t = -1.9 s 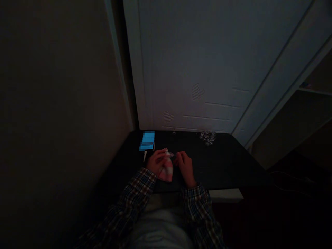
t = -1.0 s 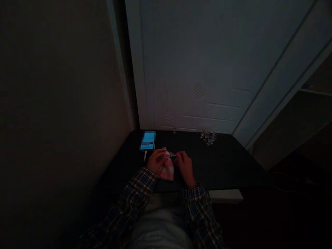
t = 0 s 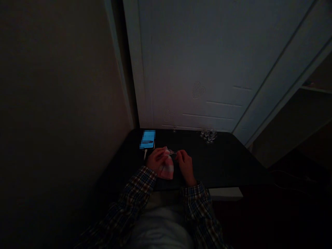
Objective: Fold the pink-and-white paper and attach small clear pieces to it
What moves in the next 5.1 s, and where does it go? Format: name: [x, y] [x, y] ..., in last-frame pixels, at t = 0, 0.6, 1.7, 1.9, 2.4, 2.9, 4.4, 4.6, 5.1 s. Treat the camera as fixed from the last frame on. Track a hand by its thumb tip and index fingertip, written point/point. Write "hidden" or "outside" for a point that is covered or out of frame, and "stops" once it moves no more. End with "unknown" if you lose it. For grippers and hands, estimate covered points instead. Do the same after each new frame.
right hand: [179, 153]/[177, 155] [179, 154]/[176, 151] [180, 153]/[178, 151] [181, 152]/[176, 153] [179, 153]/[177, 152] [178, 153]/[176, 160] [177, 155]/[173, 148] [176, 155]/[172, 150] [175, 156]/[171, 152]

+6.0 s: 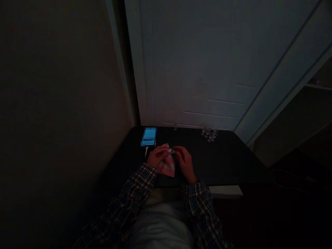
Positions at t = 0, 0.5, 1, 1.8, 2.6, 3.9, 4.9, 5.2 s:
right hand: [179, 152]/[175, 149] [180, 151]/[178, 148] [177, 152]/[177, 149] [180, 151]/[177, 158] [176, 153]/[174, 154] [175, 153]/[174, 149] [176, 153]/[174, 159] [177, 152]/[174, 157]

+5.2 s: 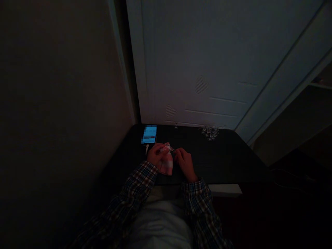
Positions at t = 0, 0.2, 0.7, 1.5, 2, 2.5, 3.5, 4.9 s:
right hand: [177, 151]/[174, 155] [178, 151]/[174, 155] [176, 152]/[177, 146] [178, 150]/[177, 152] [179, 150]/[177, 153] [178, 151]/[178, 147] stops

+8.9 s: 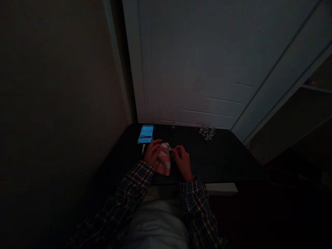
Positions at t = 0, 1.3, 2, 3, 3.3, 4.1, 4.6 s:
left hand: [162, 148]/[164, 149] [163, 149]/[163, 149] [166, 151]/[166, 148] [167, 153]/[167, 149] [167, 152]/[167, 150] stops

